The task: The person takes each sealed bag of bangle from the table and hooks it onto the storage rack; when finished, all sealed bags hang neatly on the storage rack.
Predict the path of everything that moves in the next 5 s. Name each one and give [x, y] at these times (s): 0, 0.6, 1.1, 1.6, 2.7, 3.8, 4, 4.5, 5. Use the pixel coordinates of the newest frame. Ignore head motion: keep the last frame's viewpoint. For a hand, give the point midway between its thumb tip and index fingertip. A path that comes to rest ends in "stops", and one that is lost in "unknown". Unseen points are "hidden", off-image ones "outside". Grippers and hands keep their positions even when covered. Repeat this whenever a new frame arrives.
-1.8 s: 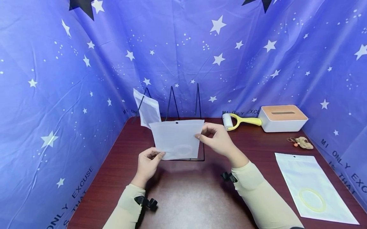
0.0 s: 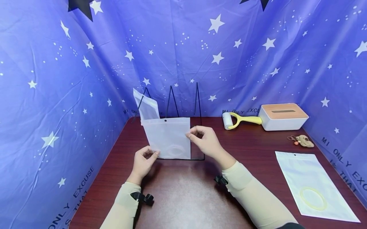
sealed bag with white bangle: [169, 139] [169, 136] [168, 131] [169, 127] [170, 118] [170, 114] stops
left hand: [160, 154] [160, 152] [156, 145] [155, 138] [156, 129] stops
right hand: [190, 136] [190, 133] [188, 130] [188, 125] [188, 116] [188, 112] stops

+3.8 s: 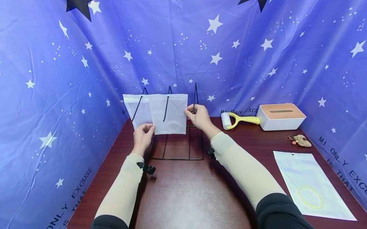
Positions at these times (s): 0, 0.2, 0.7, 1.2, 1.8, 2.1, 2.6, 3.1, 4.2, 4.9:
left hand: [156, 126] [156, 126] [156, 127] [155, 128] [154, 130] [153, 133] [153, 141] [153, 146] [154, 153] [155, 155]
right hand: [187, 112] [187, 112] [187, 113] [189, 113] [198, 117] [205, 122] [225, 131] [240, 135] [280, 139] [297, 144]

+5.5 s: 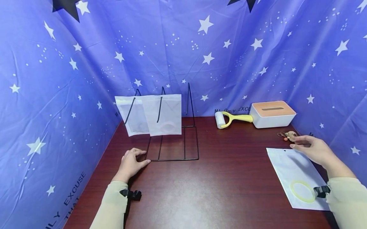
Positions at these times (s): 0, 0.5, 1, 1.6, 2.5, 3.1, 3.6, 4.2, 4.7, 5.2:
sealed bag with yellow bangle: [297, 177] [297, 177] [296, 178] [296, 180] [294, 180] [291, 180] [281, 174] [274, 168] [270, 165] [266, 159]
right hand: [297, 143] [302, 146] [300, 149] [298, 151] [300, 152] [295, 149] [293, 145] [293, 141] [295, 135] [295, 132]

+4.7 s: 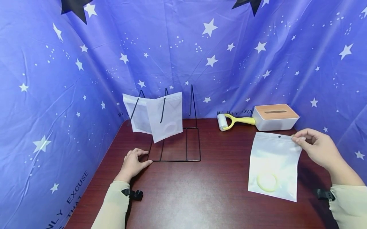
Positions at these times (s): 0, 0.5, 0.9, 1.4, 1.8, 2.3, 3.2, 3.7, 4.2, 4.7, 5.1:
sealed bag with yellow bangle: [274, 166] [270, 159] [268, 155] [263, 150] [256, 148] [245, 146] [232, 143] [221, 140] [215, 140] [208, 139] [205, 138]
right hand: [298, 138] [298, 135] [296, 134] [290, 130] [281, 128] [271, 125] [256, 120] [243, 118] [235, 117] [228, 116] [224, 116]

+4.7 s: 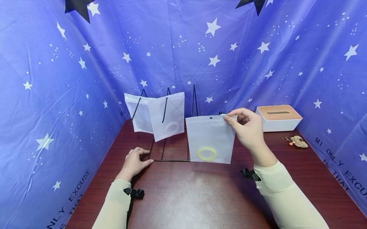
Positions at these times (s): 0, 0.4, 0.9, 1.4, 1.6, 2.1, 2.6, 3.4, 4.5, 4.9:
sealed bag with yellow bangle: [210, 139] [207, 139] [203, 139] [197, 137] [195, 137] [193, 137] [192, 136] [192, 129] [192, 119] [192, 117]
left hand: [153, 157] [155, 156] [165, 157] [175, 158] [178, 158] [179, 155] [177, 151] [177, 143] [177, 131] [178, 128]
right hand: [230, 116] [226, 117] [221, 116] [215, 115] [213, 115] [209, 114] [209, 113] [209, 108] [207, 97] [208, 94]

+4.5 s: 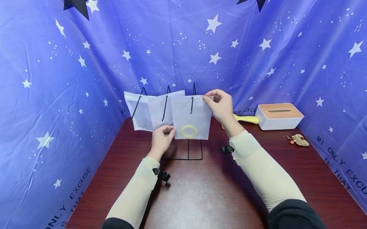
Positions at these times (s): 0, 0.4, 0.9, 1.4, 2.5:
sealed bag with yellow bangle: [192, 118] [192, 115] [193, 113] [194, 113] [195, 111]

